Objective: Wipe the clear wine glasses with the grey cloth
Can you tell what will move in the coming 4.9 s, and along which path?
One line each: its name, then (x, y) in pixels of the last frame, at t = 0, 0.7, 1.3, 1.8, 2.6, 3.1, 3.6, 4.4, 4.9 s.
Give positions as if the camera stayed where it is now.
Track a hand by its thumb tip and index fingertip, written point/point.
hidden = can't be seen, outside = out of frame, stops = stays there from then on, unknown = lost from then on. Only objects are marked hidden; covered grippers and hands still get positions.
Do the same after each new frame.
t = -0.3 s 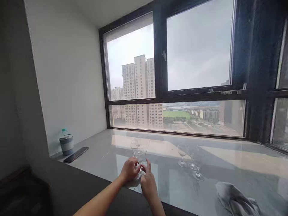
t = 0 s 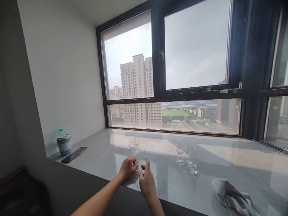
clear wine glass: (138, 157) (129, 154) (126, 152) stops
clear wine glass: (196, 163) (196, 163) (196, 163) (192, 155) (190, 154) (186, 156) (180, 158) (172, 156) (169, 156)
left hand: (137, 162)/(136, 165) (132, 157)/(131, 162) (131, 159)/(128, 160) (130, 159)/(128, 159) (130, 159)/(128, 160) (128, 158)/(124, 151) (131, 158)/(131, 156) (136, 161)/(138, 162) (138, 162)/(139, 163)
right hand: (143, 172)/(146, 159) (158, 170)/(161, 160) (191, 170)/(200, 162) (181, 168)/(181, 164) (181, 168)/(185, 164) (177, 169)/(181, 166) (172, 170)/(175, 166) (164, 171)/(168, 165) (161, 171)/(164, 166)

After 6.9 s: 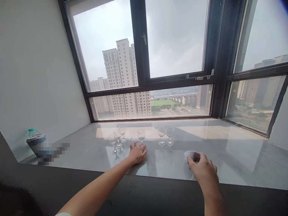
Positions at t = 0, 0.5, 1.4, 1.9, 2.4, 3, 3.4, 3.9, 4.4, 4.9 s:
clear wine glass: (142, 137) (133, 134) (131, 134) stops
clear wine glass: (162, 136) (162, 136) (162, 136) (162, 136) (162, 136) (162, 136) (162, 136) (157, 135) (140, 139) (131, 138)
left hand: (146, 150)/(146, 147) (139, 144)/(137, 142) (137, 143)/(135, 142) (137, 144)/(132, 141) (136, 144)/(133, 142) (136, 145)/(136, 143) (165, 149)/(164, 142) (162, 148)/(162, 147) (144, 154)/(145, 148) (135, 153)/(136, 147)

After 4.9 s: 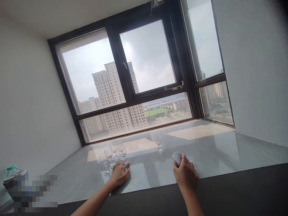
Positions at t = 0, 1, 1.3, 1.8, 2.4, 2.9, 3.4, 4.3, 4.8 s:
clear wine glass: (123, 154) (116, 154) stops
clear wine glass: (159, 143) (159, 143) (159, 143) (159, 143) (160, 142) (152, 149) (128, 161) (118, 164) (125, 162)
left hand: (128, 169)/(130, 163) (122, 167)/(122, 162) (119, 168)/(120, 164) (161, 162)/(159, 153) (167, 155)/(166, 151) (161, 164)/(158, 159) (135, 177)/(135, 172) (123, 177)/(123, 173) (131, 180)/(132, 177)

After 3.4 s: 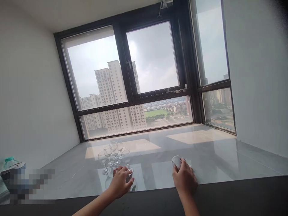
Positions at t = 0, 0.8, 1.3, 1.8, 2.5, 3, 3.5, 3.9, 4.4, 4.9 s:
grey cloth: (179, 163) (179, 163) (178, 162) (178, 162) (173, 165) (174, 167) (170, 168) (167, 162) (161, 161) (157, 162)
clear wine glass: (126, 161) (116, 164) (124, 162) (131, 161) (142, 159) (142, 158) (141, 158) (150, 163) (151, 167) (149, 165)
left hand: (133, 178)/(133, 173) (120, 177)/(120, 172) (128, 180)/(130, 177) unknown
right hand: (178, 165)/(181, 160) (178, 165)/(181, 160) (178, 166)/(180, 159) (177, 165)/(181, 159) (170, 161)/(180, 153) (176, 167)/(183, 158) (174, 166)/(179, 159) (169, 162)/(175, 155) (160, 162)/(165, 154) (159, 160)/(160, 153)

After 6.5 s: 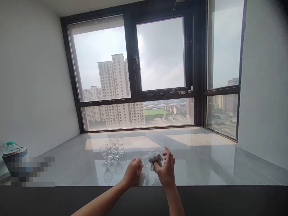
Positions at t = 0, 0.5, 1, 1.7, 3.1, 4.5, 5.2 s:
grey cloth: (155, 160) (154, 158) (154, 158) (155, 161) (153, 163) (150, 163) (154, 166)
clear wine glass: (147, 161) (147, 161) (147, 161) (147, 161) (147, 163) (144, 163) (141, 162)
right hand: (157, 159)/(165, 148) (159, 162)/(158, 147) (156, 164)/(159, 147) (157, 162)/(158, 150) (154, 165)/(155, 149) (157, 154)/(158, 148) (163, 157)/(164, 154)

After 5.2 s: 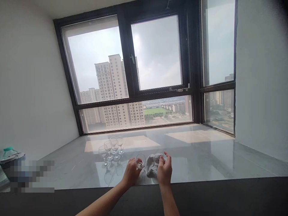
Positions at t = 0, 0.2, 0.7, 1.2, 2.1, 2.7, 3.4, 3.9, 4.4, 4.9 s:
grey cloth: (153, 165) (149, 164) (149, 165) (149, 165) (161, 163) (181, 165) stops
clear wine glass: (141, 161) (140, 167) (140, 169) (141, 170) (140, 167) (139, 166) (141, 169) (140, 168) (140, 166) (137, 160)
right hand: (162, 155)/(164, 152) (153, 157)/(153, 153) (153, 158)/(153, 153) (153, 160)/(153, 153) (170, 158)/(173, 151) (178, 159)/(187, 153) (174, 161)/(183, 153) (174, 162)/(180, 153) stops

